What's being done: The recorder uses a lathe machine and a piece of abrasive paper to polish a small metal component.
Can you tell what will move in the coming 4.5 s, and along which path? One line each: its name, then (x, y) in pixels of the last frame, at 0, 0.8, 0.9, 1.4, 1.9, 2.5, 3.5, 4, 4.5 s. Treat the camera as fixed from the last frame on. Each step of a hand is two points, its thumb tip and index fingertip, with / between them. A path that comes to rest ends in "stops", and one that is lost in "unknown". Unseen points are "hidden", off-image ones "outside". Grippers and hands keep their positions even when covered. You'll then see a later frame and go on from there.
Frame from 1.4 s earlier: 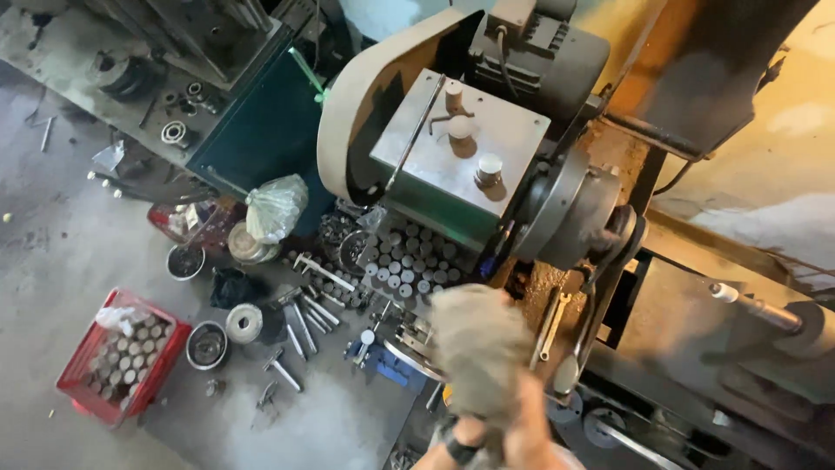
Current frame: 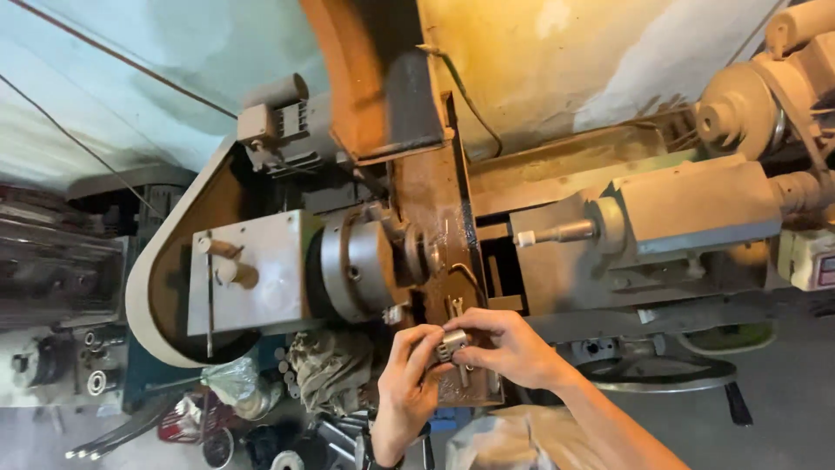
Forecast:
steel pin with roller bearing: (451, 343) (469, 242) (469, 241) (466, 235) (456, 236) stops
round lathe chuck with workpiece: (365, 268) (392, 260) (391, 261) (391, 258) (385, 257) (383, 268) (383, 266) (384, 266) (379, 254)
left hand: (444, 363)/(438, 329) (361, 253)/(360, 231) (361, 253)/(359, 231) (360, 252)/(360, 230) (355, 251)/(358, 231) (356, 256)/(362, 239) (359, 252)/(364, 235) (358, 255)/(363, 236) (469, 285)/(462, 247)
right hand: (457, 357)/(445, 335) (465, 267)/(462, 247) (464, 266)/(462, 244) (461, 263)/(459, 241) (452, 255)/(451, 236) (440, 204)/(420, 239) (429, 218)/(418, 239) (427, 220)/(419, 241) (428, 211)/(411, 240)

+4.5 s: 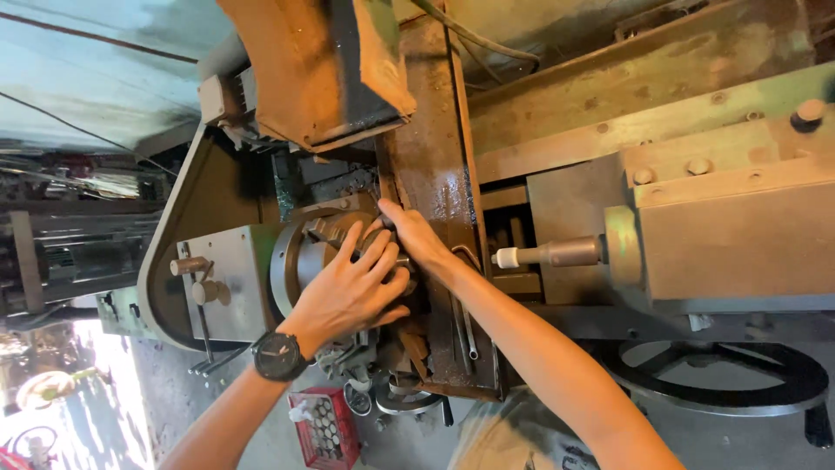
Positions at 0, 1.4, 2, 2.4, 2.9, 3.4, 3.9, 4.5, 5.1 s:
round lathe chuck with workpiece: (326, 261) (314, 270) (348, 234) (337, 241) (305, 251) (370, 198) (377, 194) (374, 191) (372, 199)
bent metal bar tool: (470, 268) hidden (451, 308) (463, 293) (456, 357) (405, 354) (420, 324) (423, 313) (424, 304)
left hand: (406, 310)/(397, 270) (294, 259)/(249, 232) (292, 213)/(275, 198) (284, 237)/(263, 216) (276, 286)/(231, 268) (429, 215)/(439, 200) (436, 213)/(447, 195) (439, 218)/(445, 203) (456, 227)/(448, 204)
right hand: (385, 202)/(371, 233) (442, 251)/(441, 243) (461, 368)/(478, 341) (472, 350)/(486, 343) (467, 369)/(463, 366) (423, 367)/(393, 352) (420, 338)/(407, 319) (424, 328)/(413, 320) (415, 324)/(407, 310)

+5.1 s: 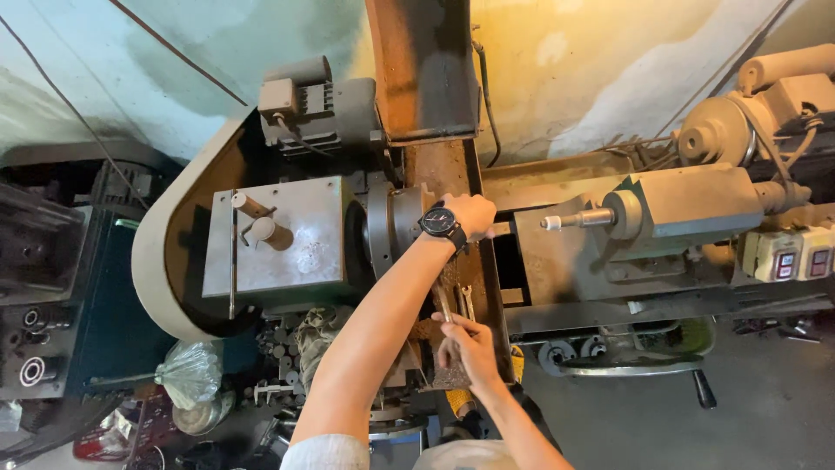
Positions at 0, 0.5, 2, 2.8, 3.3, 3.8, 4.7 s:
steel pin with roller bearing: hidden (415, 245) hidden hidden (295, 253) stops
bent metal bar tool: (446, 316) (509, 339) (449, 298) stops
strip of abrasive paper: hidden hidden hidden hidden hidden (774, 351) (510, 343)
left hand: (491, 237)/(479, 224) (428, 257)/(420, 236) (450, 368)/(446, 353) (686, 356)/(685, 336) (633, 355)/(628, 335) (768, 376)/(777, 343) (506, 370)/(511, 367)
right hand: (446, 328)/(433, 320) (510, 366)/(506, 358) (683, 301)/(699, 288) (740, 268)/(779, 242) (654, 242)/(667, 244) (775, 358)/(768, 341) (516, 353)/(503, 349)

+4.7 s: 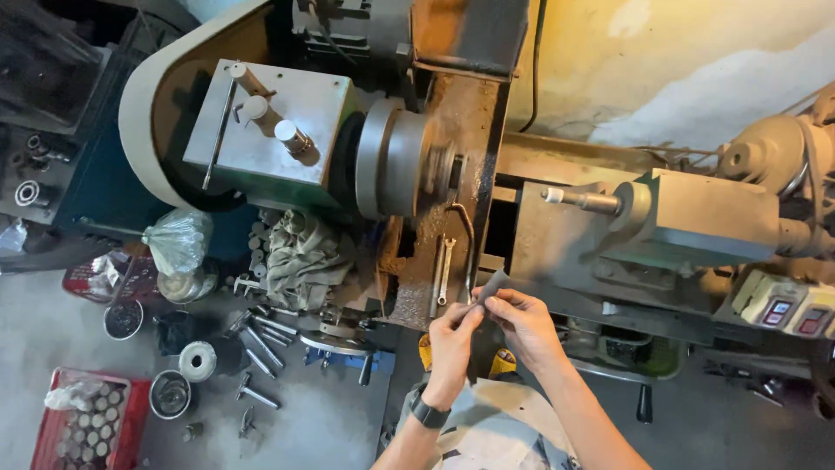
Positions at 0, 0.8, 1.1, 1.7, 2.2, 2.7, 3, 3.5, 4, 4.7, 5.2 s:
strip of abrasive paper: (491, 289) (468, 229) (472, 229) (492, 248) (474, 206) (456, 208) (464, 216) (466, 218) stops
left hand: (479, 311)/(485, 310) (438, 334)/(442, 323) (427, 334)/(430, 323) (324, 255)/(327, 243) (318, 171)/(269, 145) (339, 158)/(284, 116) (339, 157)/(283, 118) (344, 153)/(289, 118) (346, 154)/(295, 122) (350, 155)/(299, 127) (351, 154)/(302, 127)
right hand: (493, 299)/(483, 293) (459, 252)/(463, 245) (454, 263)/(454, 253) (505, 256)/(491, 252) (482, 219)/(477, 206) (466, 230)/(453, 203) (470, 227)/(445, 204) (468, 230)/(444, 212) (469, 233)/(446, 213) (474, 234)/(451, 216) (474, 235)/(451, 217)

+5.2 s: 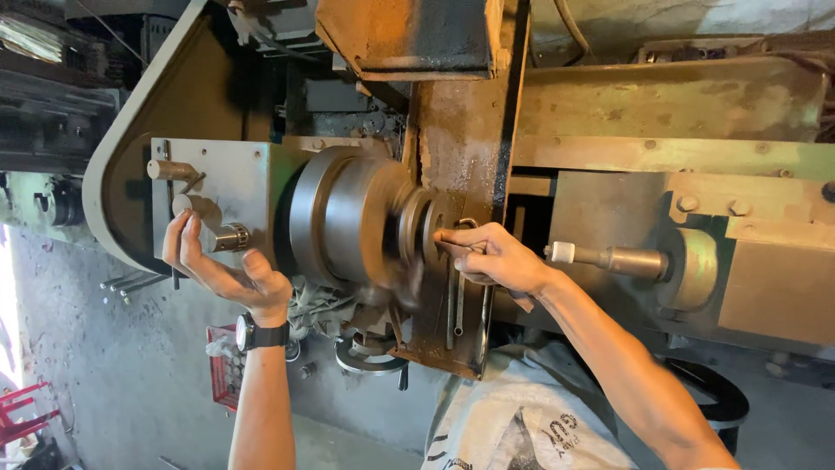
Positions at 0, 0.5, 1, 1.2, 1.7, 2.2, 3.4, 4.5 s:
left hand: (250, 249)/(194, 217) (248, 251)/(197, 219) (251, 248)/(201, 217) (250, 249)/(202, 216) (250, 245)/(203, 216) (251, 245)/(209, 215) (254, 239)/(217, 211) (255, 235)/(222, 209)

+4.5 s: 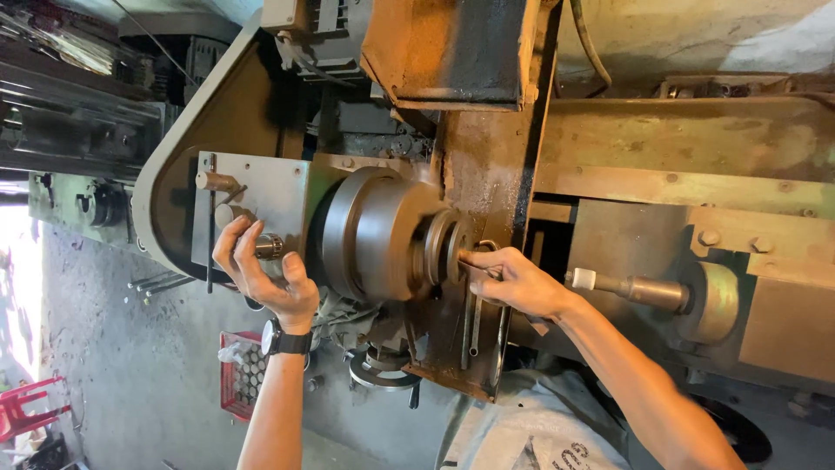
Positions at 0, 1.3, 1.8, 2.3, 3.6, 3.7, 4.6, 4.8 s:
strip of abrasive paper: (478, 269) (476, 270) (477, 269) (478, 269) (486, 383) (467, 388) (529, 303) (524, 290)
left hand: (289, 250)/(260, 224) (291, 248)/(262, 225) (289, 248)/(262, 224) (291, 245)/(262, 223) (475, 381)/(479, 370) (463, 381)/(466, 372) (442, 367)/(440, 351) (366, 345)/(363, 335)
right hand: (472, 288)/(452, 271) (475, 290)/(451, 273) (477, 291)/(466, 289) (476, 291)/(474, 292) (524, 360)/(523, 346) (549, 355)/(551, 349) (538, 325)/(529, 320) (533, 308)/(519, 297)

